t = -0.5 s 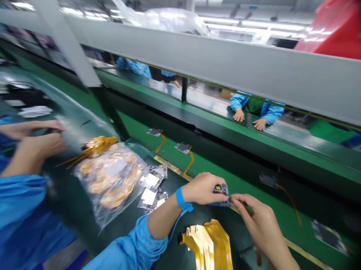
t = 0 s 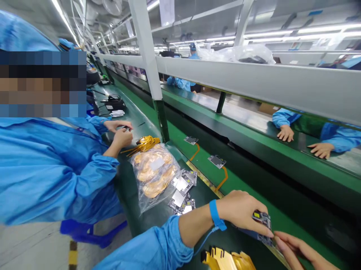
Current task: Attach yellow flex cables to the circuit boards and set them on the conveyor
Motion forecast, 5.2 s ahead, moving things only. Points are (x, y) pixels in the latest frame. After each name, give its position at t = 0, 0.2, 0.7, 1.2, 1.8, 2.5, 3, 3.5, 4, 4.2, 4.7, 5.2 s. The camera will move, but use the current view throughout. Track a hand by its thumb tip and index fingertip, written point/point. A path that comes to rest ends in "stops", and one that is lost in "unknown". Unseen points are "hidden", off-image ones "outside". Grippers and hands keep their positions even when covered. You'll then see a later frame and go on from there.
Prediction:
dark circuit board with yellow sticker: (262, 227) (263, 227) (260, 225) (260, 226) (258, 223) (309, 229) stops
yellow flex cable: hidden hidden (285, 247) (282, 248) (284, 244) outside stops
circuit board with silver shield: outside outside outside outside outside outside outside outside outside outside (202, 242) (188, 214)
left hand: (274, 241)/(259, 224) (276, 243)/(258, 224) (272, 238)/(258, 226) (270, 238)/(257, 228) (272, 225)/(260, 225) (263, 194)/(261, 191) (269, 204)/(264, 200) (278, 228)/(278, 220) (185, 187)/(197, 173) (186, 186)/(196, 171) (185, 187)/(194, 170) (187, 190)/(186, 180)

